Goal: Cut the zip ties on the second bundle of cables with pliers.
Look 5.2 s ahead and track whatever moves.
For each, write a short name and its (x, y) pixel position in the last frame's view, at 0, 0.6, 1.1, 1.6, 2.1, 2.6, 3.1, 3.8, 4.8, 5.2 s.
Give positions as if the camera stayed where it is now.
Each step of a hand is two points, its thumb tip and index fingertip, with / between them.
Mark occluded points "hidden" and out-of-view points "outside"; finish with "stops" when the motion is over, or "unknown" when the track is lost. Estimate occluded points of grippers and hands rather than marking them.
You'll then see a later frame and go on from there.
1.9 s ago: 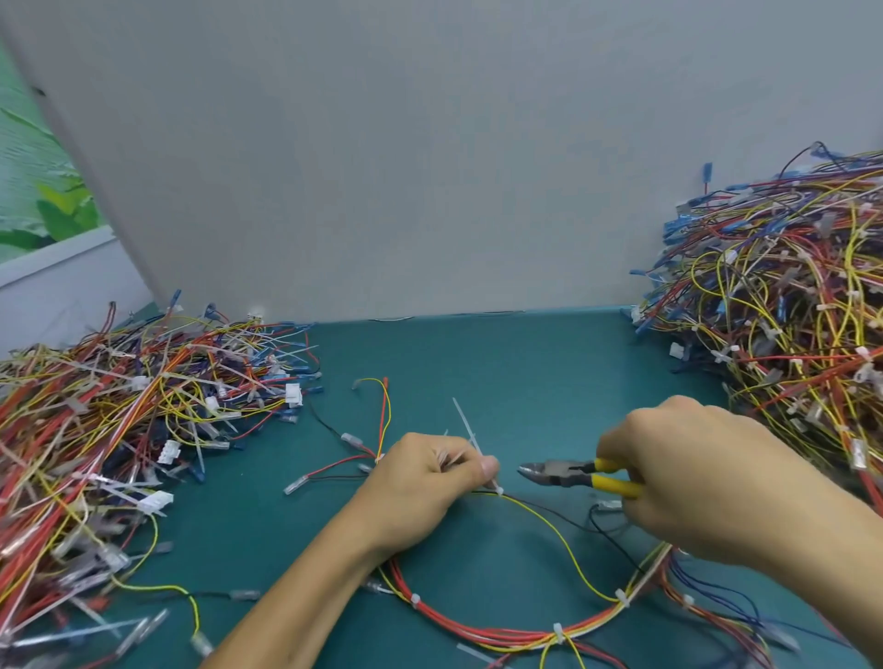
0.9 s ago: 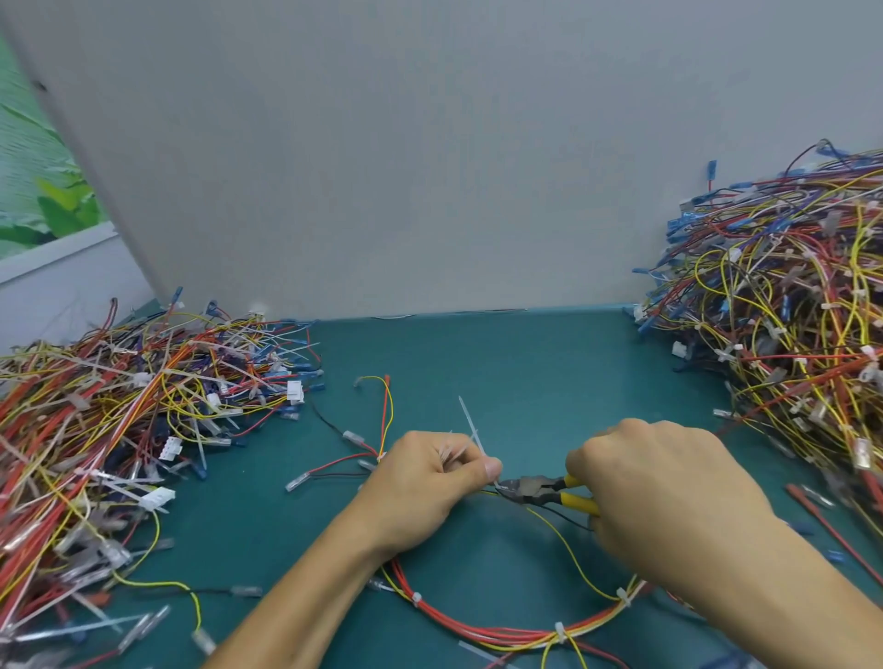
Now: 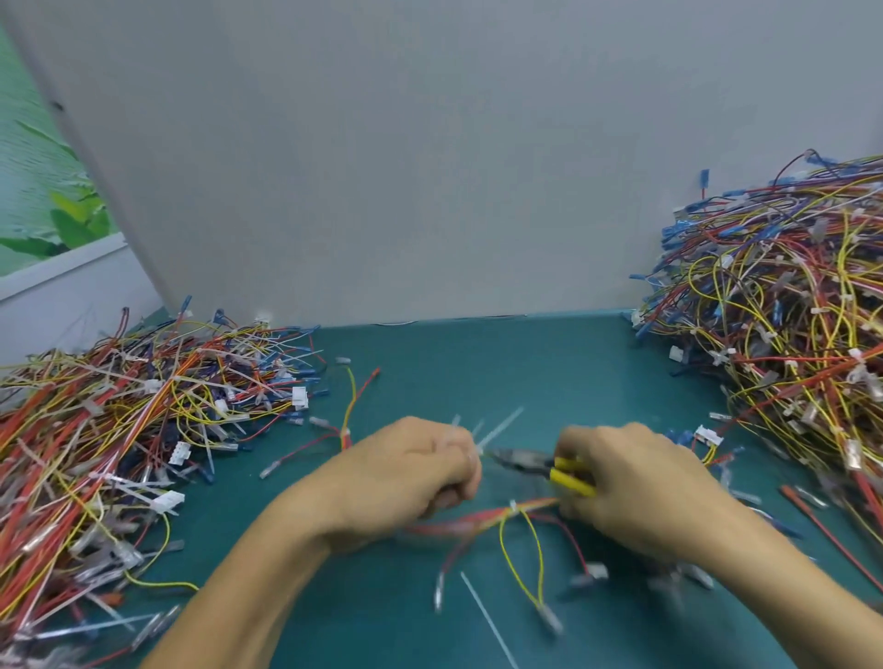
yellow-handled cutting pliers: (555, 470) (559, 439) (563, 412) (538, 434) (590, 441) (582, 367) (600, 333) (592, 322) (621, 346) (637, 354)
red and yellow cable bundle: (497, 515) (494, 477) (493, 446) (465, 455) (468, 470) (477, 460) (486, 415) (500, 453) (506, 451) (510, 410)
bunch of white zip tie tails: (479, 441) (479, 535) (479, 615) (479, 615) (479, 615) (479, 615) hidden hidden hidden hidden

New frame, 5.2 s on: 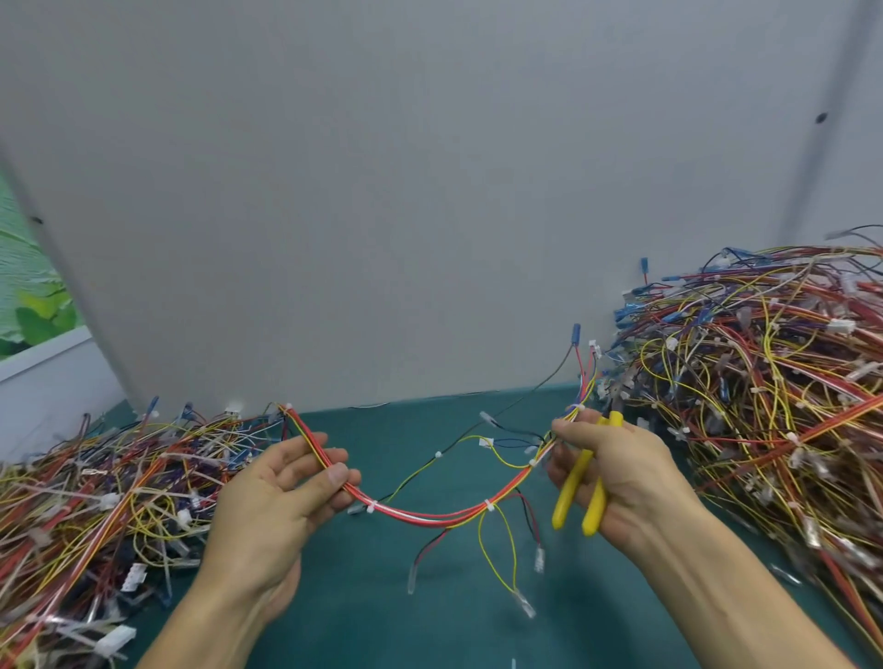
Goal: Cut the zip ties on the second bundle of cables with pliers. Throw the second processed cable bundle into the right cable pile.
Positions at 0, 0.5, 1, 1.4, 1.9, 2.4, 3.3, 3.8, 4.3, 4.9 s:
yellow-handled cutting pliers: (602, 441) (597, 434) (596, 427) (596, 424) (566, 460) (518, 492) (579, 367) (660, 258) (736, 157) (797, 263)
red and yellow cable bundle: (486, 506) (468, 493) (467, 484) (470, 482) (466, 530) (449, 558) (539, 493) (632, 315) (711, 163) (797, 275)
left hand: (344, 470)/(331, 436) (330, 456)/(312, 423) (330, 456)/(310, 421) (334, 459)/(313, 425) (335, 456)/(314, 427) (340, 459)/(318, 432) (432, 515)/(430, 506) (446, 568)/(448, 517) stops
right hand: (545, 426)/(564, 414) (541, 428)/(561, 416) (542, 417)/(555, 397) (545, 412)/(553, 396) (518, 458)/(518, 443) (461, 513)/(470, 492) (581, 370)/(578, 362) unknown

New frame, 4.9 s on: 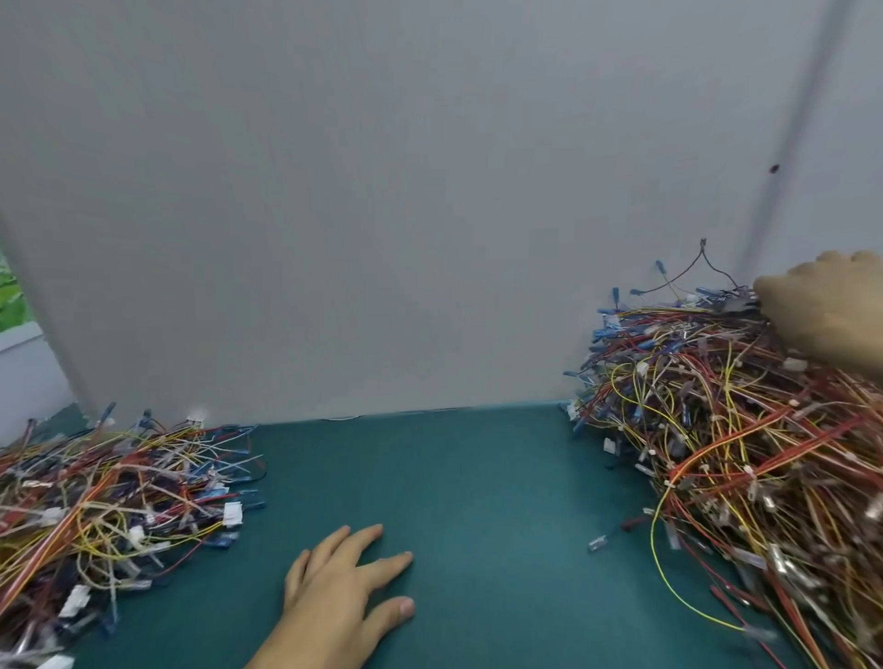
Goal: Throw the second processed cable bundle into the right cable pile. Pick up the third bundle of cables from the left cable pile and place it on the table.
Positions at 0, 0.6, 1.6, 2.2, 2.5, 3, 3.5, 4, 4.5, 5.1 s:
yellow-handled cutting pliers: (752, 299) (673, 276) (487, 566) (485, 565) (486, 564) (484, 565) (485, 564) (486, 564) (486, 558) (433, 457)
red and yellow cable bundle: hidden hidden hidden hidden (35, 543) (86, 494) (114, 492) (141, 440) (253, 488) (306, 521)
left hand: (416, 587)/(419, 531) (413, 591)/(413, 537) (189, 488)/(162, 460) (78, 513)/(64, 487) (95, 490)/(91, 500) (122, 454)/(115, 463) (149, 463)/(162, 456) (160, 428)/(171, 408) (279, 482)/(292, 463) (350, 515)/(355, 491)
right hand: (768, 304)/(770, 303) (688, 291)/(693, 269) (460, 557)/(487, 561) (458, 562)/(481, 554) (458, 560)/(476, 545) (458, 560)/(481, 553) (462, 564)/(486, 558) (462, 561)/(480, 553) (461, 549)/(485, 548) (405, 465)/(424, 483)

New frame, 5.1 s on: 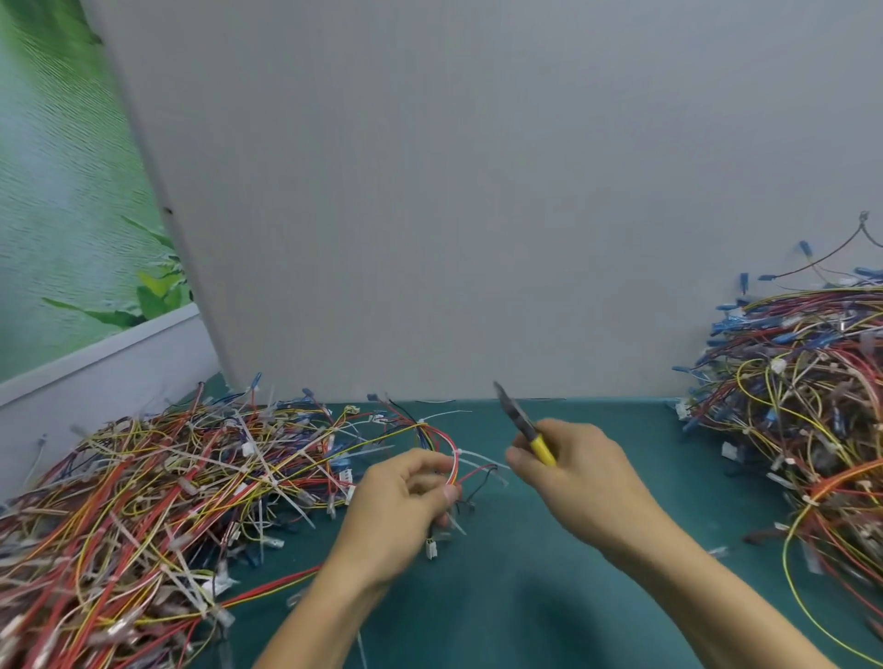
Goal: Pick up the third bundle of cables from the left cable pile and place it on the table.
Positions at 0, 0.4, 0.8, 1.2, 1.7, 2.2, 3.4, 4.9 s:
yellow-handled cutting pliers: (537, 441) (439, 420) (533, 383) (538, 388) (599, 376) (616, 371) (678, 363) (760, 338)
red and yellow cable bundle: (414, 490) (423, 486) (443, 472) (447, 466) (454, 446) (468, 449) (537, 454) (559, 427)
left hand: (453, 489)/(459, 467) (453, 494)/(465, 473) (456, 473)/(453, 456) (449, 478)/(464, 473) (447, 474)/(451, 451) (472, 490)/(446, 480) (495, 514)/(461, 487) (292, 521)/(269, 506)
right hand: (508, 447)/(527, 467) (425, 438)/(442, 443) (498, 395)/(502, 407) (490, 399)/(486, 406) (553, 364)/(570, 379) (553, 375)/(566, 390) (626, 359)/(647, 369) (694, 321)/(704, 338)

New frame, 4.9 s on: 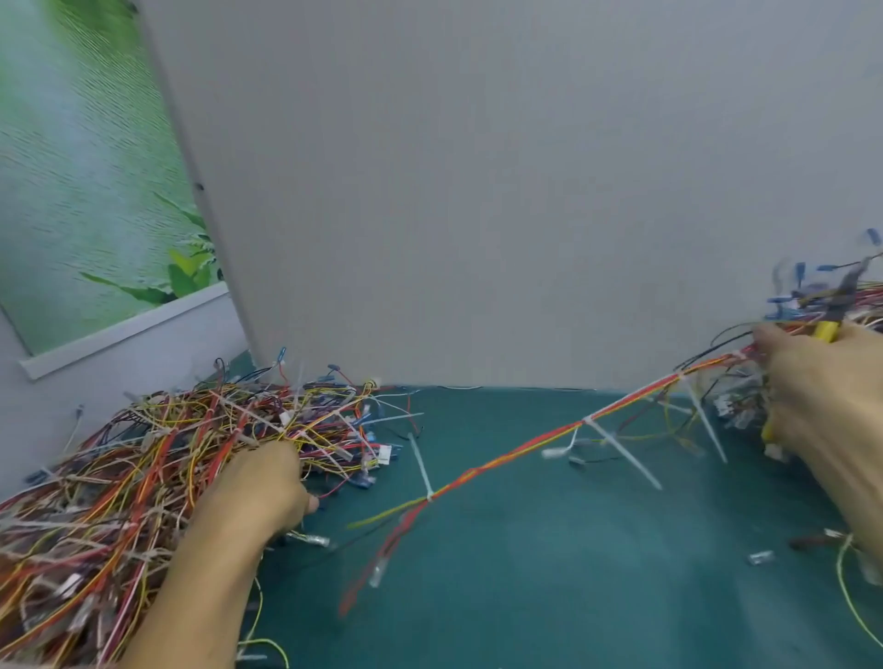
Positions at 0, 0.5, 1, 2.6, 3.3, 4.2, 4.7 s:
yellow-handled cutting pliers: (825, 331) (762, 282) (680, 351) hidden (716, 266) (715, 257) (852, 277)
red and yellow cable bundle: (593, 418) (567, 429) (577, 521) hidden (593, 420) (581, 414) (634, 404)
left hand: (319, 500)/(297, 485) (274, 521)/(257, 495) (323, 498)/(299, 482) unknown
right hand: (749, 311)/(760, 330) (675, 298)/(695, 309) (642, 384)/(656, 387) unknown

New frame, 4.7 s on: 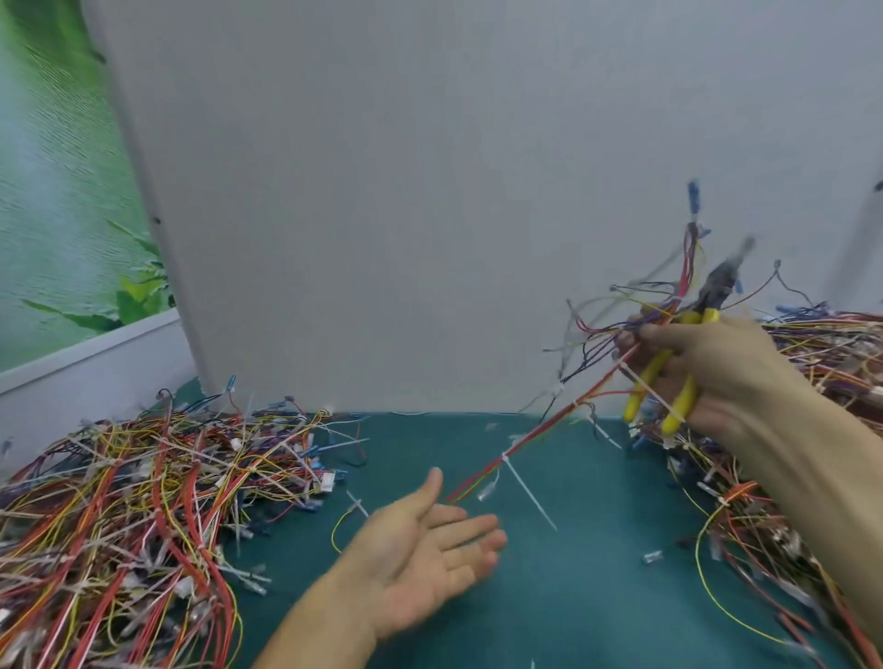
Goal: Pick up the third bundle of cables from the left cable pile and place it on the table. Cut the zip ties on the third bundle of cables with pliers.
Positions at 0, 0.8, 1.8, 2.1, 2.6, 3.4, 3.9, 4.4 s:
yellow-handled cutting pliers: (694, 324) (733, 356) (699, 512) (673, 483) (520, 530) (578, 359) (572, 482) (652, 417)
red and yellow cable bundle: (545, 425) (555, 427) (513, 560) (526, 565) (556, 633) (525, 566) (531, 598) (532, 603)
left hand: (451, 473)/(478, 521) (414, 421)/(438, 424) (361, 510)/(357, 527) (513, 541)/(507, 520) (554, 660)/(564, 638) (521, 583)/(537, 555) (532, 605)/(537, 583) (528, 611)/(529, 602)
right hand: (632, 330)/(635, 315) (676, 327)/(672, 333) (657, 539)/(692, 529) (619, 493)/(622, 424) (534, 545)/(535, 532) (553, 382)/(563, 372) (557, 506)/(571, 493) (610, 427)/(618, 418)

